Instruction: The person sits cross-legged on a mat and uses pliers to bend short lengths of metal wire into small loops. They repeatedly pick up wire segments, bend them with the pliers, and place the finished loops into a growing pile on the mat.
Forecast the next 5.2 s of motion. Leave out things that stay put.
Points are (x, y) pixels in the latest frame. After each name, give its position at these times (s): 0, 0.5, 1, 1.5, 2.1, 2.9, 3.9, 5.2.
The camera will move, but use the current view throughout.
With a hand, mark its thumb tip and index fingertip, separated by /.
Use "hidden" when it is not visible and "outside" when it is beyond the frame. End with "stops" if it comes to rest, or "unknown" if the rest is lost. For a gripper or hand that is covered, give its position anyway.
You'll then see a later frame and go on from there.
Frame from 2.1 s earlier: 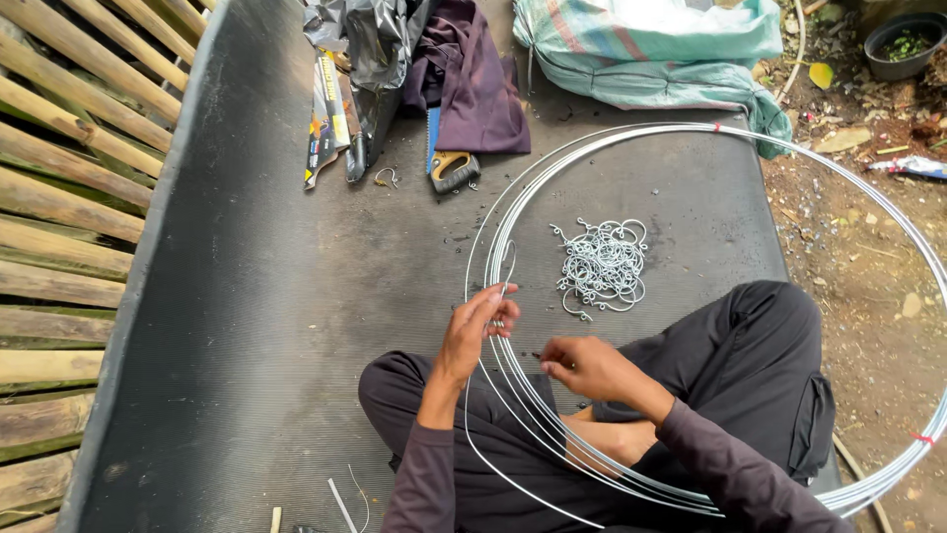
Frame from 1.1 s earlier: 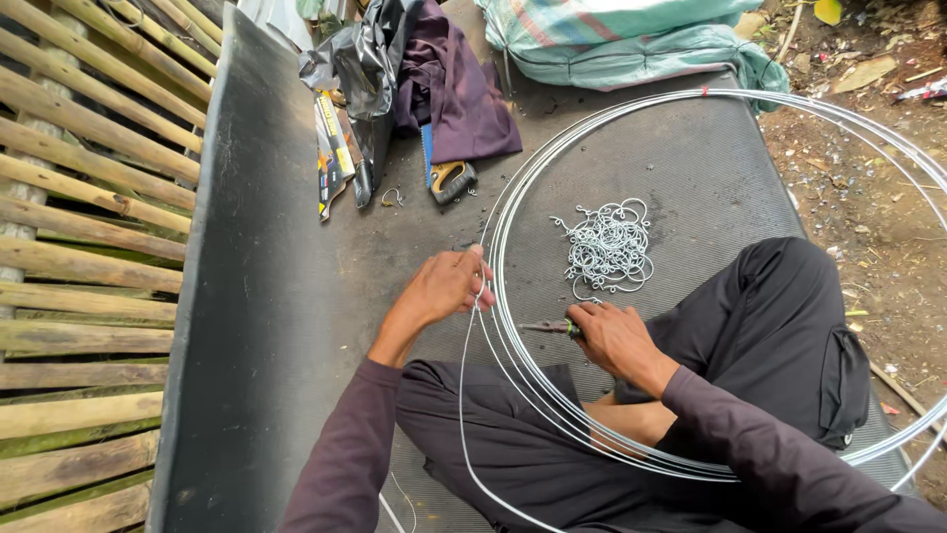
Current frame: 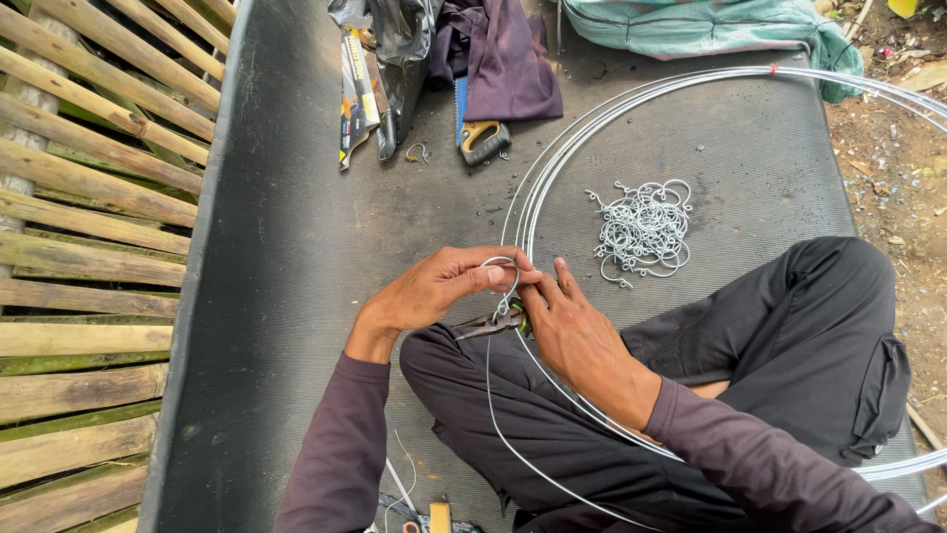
green-handled pliers: (503, 321) (505, 328) (504, 304) (504, 285) (577, 318) (602, 331) stops
curved wire piece: (505, 274) (506, 277) (503, 262) (505, 255) (504, 266) (584, 269) (581, 298) (578, 303)
left hand: (499, 272)/(527, 262) (503, 276)/(531, 273) (503, 254)/(519, 263) (497, 228)/(517, 238) (498, 244)/(518, 255) (545, 319)/(553, 306) (552, 312)/(550, 292) (552, 324)/(557, 299)
right hand: (534, 316)/(528, 274) (526, 331)/(518, 293) (524, 308)/(519, 289) (510, 290)/(511, 278) (581, 318)/(588, 301) (589, 301)/(568, 283) (575, 300)/(574, 279) (600, 315)/(599, 304)

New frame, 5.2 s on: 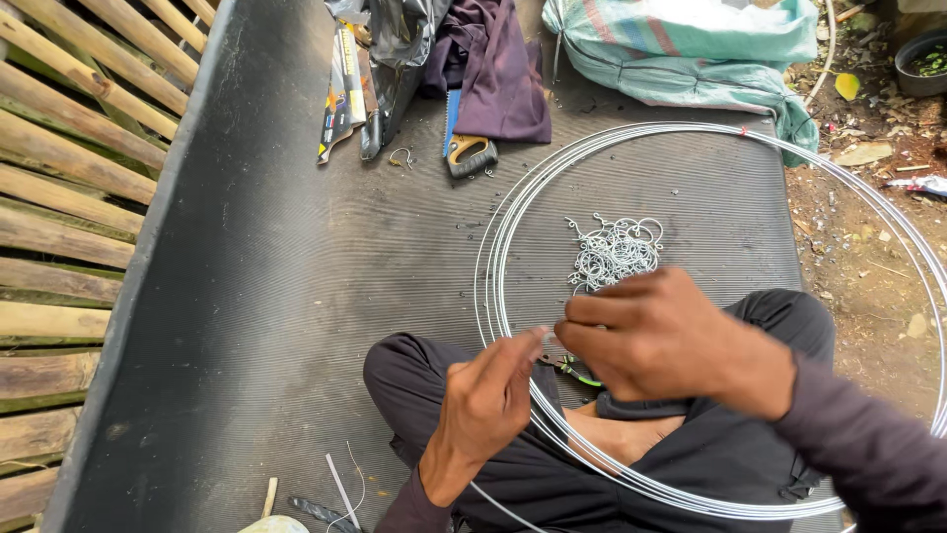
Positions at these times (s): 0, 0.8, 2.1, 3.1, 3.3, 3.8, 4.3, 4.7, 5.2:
large coil of silver wire: (715, 318) (711, 313) (681, 317) (670, 297) stops
green-handled pliers: (571, 369) (571, 369) (571, 369) (571, 369) (571, 369) (561, 357) (590, 342) (583, 344) (581, 343)
curved wire piece: (559, 332) (578, 288) (533, 379) (555, 294) (552, 314) stops
left hand: (531, 350)/(539, 325) (451, 258)/(459, 253) (492, 273)/(486, 247) (530, 299)/(536, 301) (526, 303)/(549, 294) stops
right hand: (581, 346)/(581, 335) (574, 295)/(568, 297) (526, 375)/(525, 367) (569, 329)/(558, 335) (576, 337)/(570, 345) (582, 385)/(579, 350) (573, 362)/(565, 355) (568, 366)/(573, 360) (571, 365)/(578, 360)

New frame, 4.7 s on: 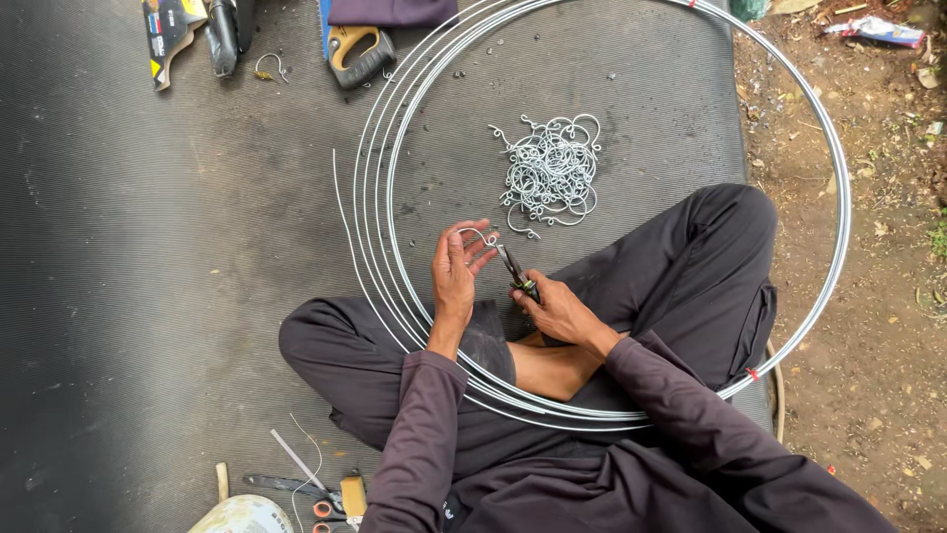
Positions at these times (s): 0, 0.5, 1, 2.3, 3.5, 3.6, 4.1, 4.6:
green-handled pliers: (522, 281) (523, 281) (524, 280) (539, 268) (553, 251) stops
curved wire piece: (476, 235) (482, 238) (492, 244) (482, 242) (509, 272) (505, 274) (521, 282) (517, 281)
left hand: (453, 231)/(474, 222) (455, 232)/(477, 223) (476, 238)/(497, 229) (459, 234)/(485, 230) (504, 250)/(509, 234) (506, 249)/(513, 236) (514, 258)/(522, 251) (513, 257)/(523, 250)
right hand: (513, 293)/(517, 285) (516, 292)/(522, 284) (517, 289)/(527, 284) (524, 272)/(516, 276) (551, 262)/(551, 240) (563, 261)/(557, 234) stops

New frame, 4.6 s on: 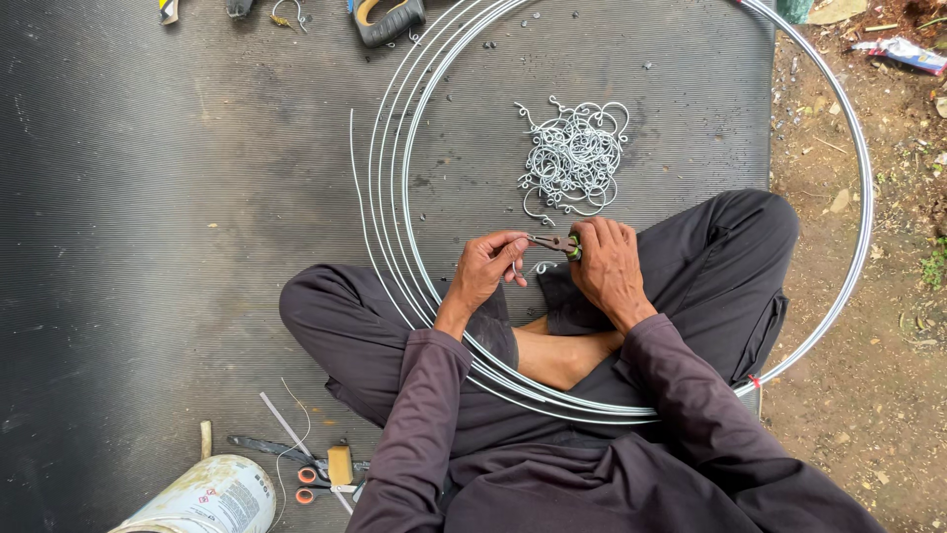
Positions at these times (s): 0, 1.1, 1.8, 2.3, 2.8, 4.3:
green-handled pliers: (565, 246) (608, 329) (642, 502) (635, 440) (623, 423) (627, 295)
curved wire piece: (525, 266) (518, 339) (536, 469) (507, 391) (532, 385) (592, 274)
left hand: (524, 242)/(534, 236) (547, 299)/(555, 295) (579, 466)/(606, 474) (541, 373)/(563, 363) (568, 369)/(583, 355) (566, 259)/(564, 264)
right hand: (575, 251)/(576, 229) (592, 352)/(612, 349) outside (643, 493)/(619, 483) (641, 473)/(617, 463) (616, 264)/(634, 262)

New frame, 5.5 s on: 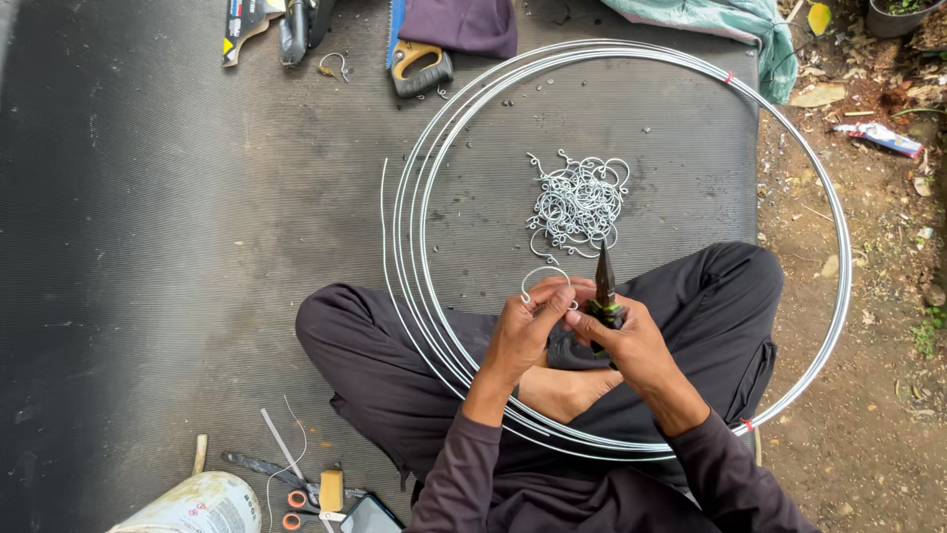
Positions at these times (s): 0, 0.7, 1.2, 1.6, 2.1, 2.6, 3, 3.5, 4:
large coil of silver wire: (629, 249) (629, 249) (629, 249) (619, 258) (611, 260) (584, 263) (589, 275) (636, 304) (636, 311)
green-handled pliers: (605, 301) (593, 328) (586, 306) (876, 282) (830, 322) (683, 412) (677, 421) (679, 323) (688, 318)
curved wire piece: (547, 278) (555, 299) hidden hidden hidden hidden hidden hidden hidden
curved wire piece: hidden hidden hidden hidden hidden hidden hidden (656, 173) (644, 217)
left hand: (571, 294)/(593, 294) (529, 274)/(566, 291) (417, 269)/(396, 254) (400, 269)/(382, 246) (332, 148)/(335, 116) outside (586, 77)/(589, 32) (573, 154)/(574, 131) (563, 188)/(573, 162)
right hand: (574, 317)/(563, 295) (569, 330)/(563, 335) (567, 304)/(557, 314) (829, 262)/(853, 297) (781, 337)/(789, 311) (660, 427)/(665, 427) (674, 437)/(662, 413) (668, 353)/(635, 336) (696, 368)/(651, 355)

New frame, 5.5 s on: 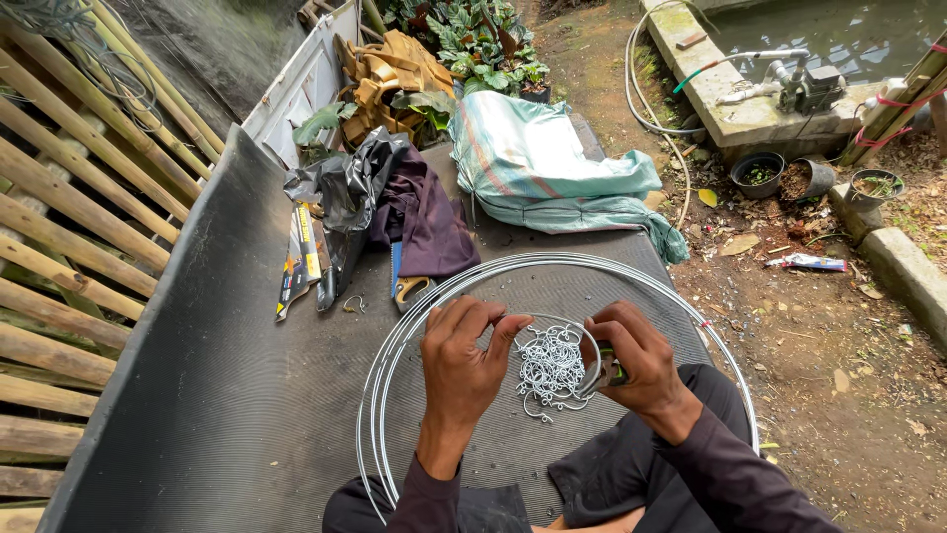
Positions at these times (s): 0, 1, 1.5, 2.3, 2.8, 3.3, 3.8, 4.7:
green-handled pliers: (611, 370) (582, 358) (580, 365) (556, 377) (567, 398) (594, 437) (558, 414) (563, 401)
curved wire piece: (577, 338) (563, 343) (559, 356) (591, 387) (597, 411) (515, 417) (509, 393) (499, 380)
left hand: (529, 319)/(511, 314) (524, 329)/(513, 375) (523, 335)/(521, 377) (509, 391)/(515, 389) (519, 415)/(522, 405) (543, 426)/(523, 375) (522, 392)/(519, 363) (506, 386)/(506, 357)
right hand: (572, 343)/(590, 328) (564, 316)/(574, 322) (559, 327)/(569, 330) (560, 381)/(553, 345) (555, 392)/(559, 371) (583, 466)/(621, 483) (539, 435)/(530, 429) (583, 429)/(581, 390)

